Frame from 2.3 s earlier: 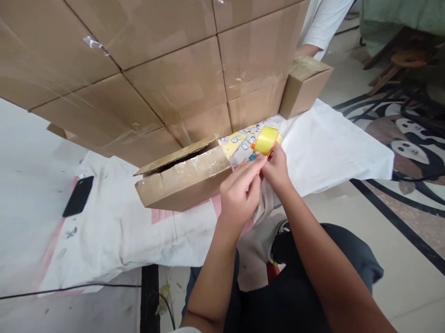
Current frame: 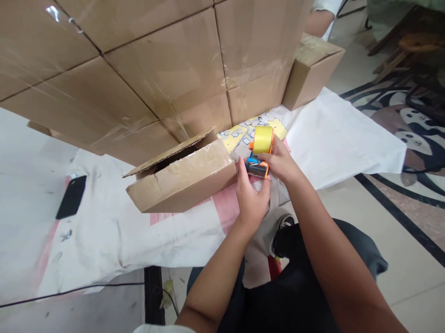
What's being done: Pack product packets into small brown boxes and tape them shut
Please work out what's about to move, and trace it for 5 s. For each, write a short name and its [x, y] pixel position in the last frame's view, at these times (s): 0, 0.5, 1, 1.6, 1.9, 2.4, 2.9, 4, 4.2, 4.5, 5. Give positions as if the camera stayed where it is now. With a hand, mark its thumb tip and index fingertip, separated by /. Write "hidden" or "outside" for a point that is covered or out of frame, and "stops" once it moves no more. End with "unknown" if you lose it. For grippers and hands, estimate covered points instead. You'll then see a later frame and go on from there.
orange tape dispenser with yellowish roll: [261, 153] [261, 151] [261, 152] [260, 152] [260, 152] [261, 155] [274, 154] [318, 145] [314, 145] [313, 140] [303, 147]
right hand: [257, 156]/[257, 137] [254, 150]/[256, 140] [257, 140]/[255, 139] [260, 135]/[257, 140] [259, 136]/[257, 141] [267, 133]/[265, 151] [295, 122]/[275, 143] [358, 111]/[315, 130] [349, 114]/[312, 130] [346, 116]/[318, 133] [331, 126]/[307, 136]

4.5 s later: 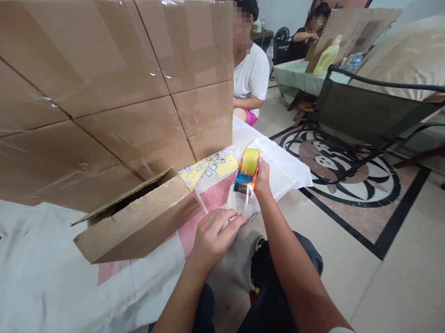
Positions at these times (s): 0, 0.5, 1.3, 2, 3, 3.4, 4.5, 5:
orange tape dispenser with yellowish roll: [248, 170] [240, 176] [232, 178] [232, 179] [236, 179] [234, 182] [226, 183] [224, 185]
left hand: [237, 221]/[243, 218] [227, 204]/[214, 189] [227, 205]/[217, 192] [226, 203]/[219, 193] [228, 202]/[222, 195] [230, 204]/[224, 198] [229, 205]/[225, 217] [231, 206]/[232, 213]
right hand: [259, 155]/[251, 165] [250, 162]/[242, 168] [239, 163]/[234, 171] [242, 161]/[232, 169] [247, 162]/[236, 169] [247, 161]/[231, 169] [234, 170]/[221, 174] unknown

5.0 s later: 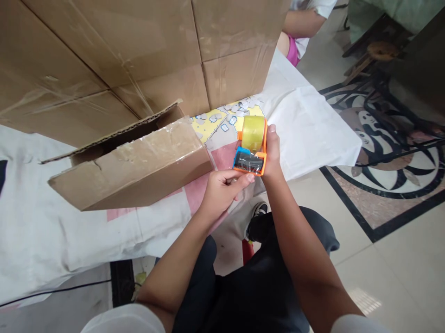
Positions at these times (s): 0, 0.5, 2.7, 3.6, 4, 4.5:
orange tape dispenser with yellowish roll: [251, 145] [248, 148] [250, 151] [261, 130] [256, 117] [256, 117]
strip of clear tape: hidden hidden hidden [232, 192] [208, 193] [128, 290]
left hand: [257, 175]/[254, 183] [254, 172]/[255, 181] [258, 176]/[258, 184] [216, 166]/[243, 180] [184, 188]/[210, 211] [55, 304]/[166, 270]

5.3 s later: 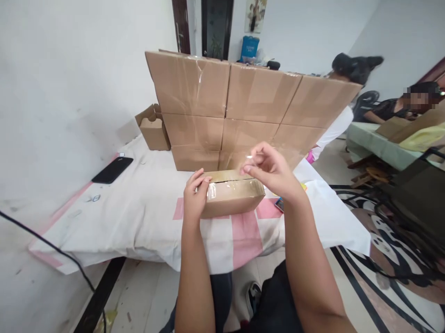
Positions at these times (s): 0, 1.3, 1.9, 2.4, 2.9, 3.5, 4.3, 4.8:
small brown cardboard box: [229, 192] [222, 187] [223, 187] [225, 186] stops
strip of clear tape: [247, 164] [228, 173] [227, 175] [229, 170] [215, 171] [218, 175] stops
left hand: [208, 178]/[213, 176] [223, 192]/[226, 187] [227, 199]/[221, 191] [227, 194]/[215, 179] [224, 190]/[214, 174] [225, 191]/[211, 168] [225, 191]/[216, 177] [224, 191]/[216, 181]
right hand: [244, 166]/[254, 158] [229, 178]/[228, 167] [228, 181]/[227, 170] [228, 175]/[228, 166] [215, 172]/[216, 165] [221, 180]/[216, 170] stops

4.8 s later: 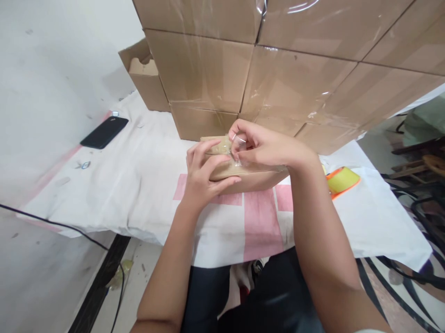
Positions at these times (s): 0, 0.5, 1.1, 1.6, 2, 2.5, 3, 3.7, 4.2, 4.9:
left hand: [241, 178]/[230, 160] [242, 178]/[228, 162] [239, 177]/[237, 166] [238, 177]/[236, 167] [238, 176]/[236, 167] [238, 176]/[236, 167] [238, 175]/[236, 166] [237, 177]/[217, 143] [237, 177]/[234, 159] [235, 176]/[239, 175]
right hand: [239, 161]/[233, 143] [236, 164]/[231, 146] [237, 165]/[231, 147] [234, 149]/[236, 145] [234, 139]/[236, 142] [231, 139]/[234, 143] [238, 119]/[240, 125] [235, 161]/[238, 146] [235, 167]/[238, 152] [232, 145]/[238, 150]

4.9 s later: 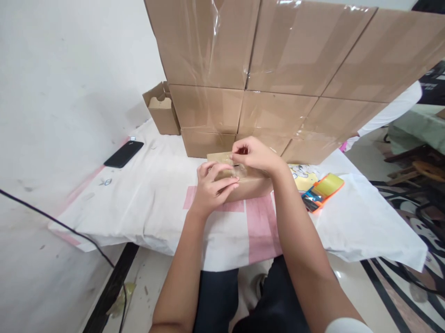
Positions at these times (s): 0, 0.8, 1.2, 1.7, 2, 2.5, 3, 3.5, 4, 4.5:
small brown cardboard box: [241, 177] [243, 176] [252, 176] [251, 178] [278, 186] [424, 189] [358, 153] stops
strip of clear tape: [236, 166] [235, 165] [253, 163] [259, 168] [291, 174] hidden hidden hidden hidden hidden
left hand: [236, 182]/[239, 182] [234, 181]/[237, 180] [235, 180]/[238, 178] [253, 189]/[248, 172] [263, 191]/[251, 172] [284, 209]/[285, 199] [283, 205]/[283, 192] [254, 211]/[251, 207] [184, 278]/[197, 250] [184, 234]/[196, 212]
right hand: [232, 158]/[238, 162] [229, 159]/[241, 151] [264, 157]/[277, 157] [270, 206]/[276, 161] [298, 207]/[312, 179] [413, 195]/outside [346, 168]/[361, 168] [331, 160]/[330, 153] [219, 204]/[217, 200] [193, 196]/[191, 194]

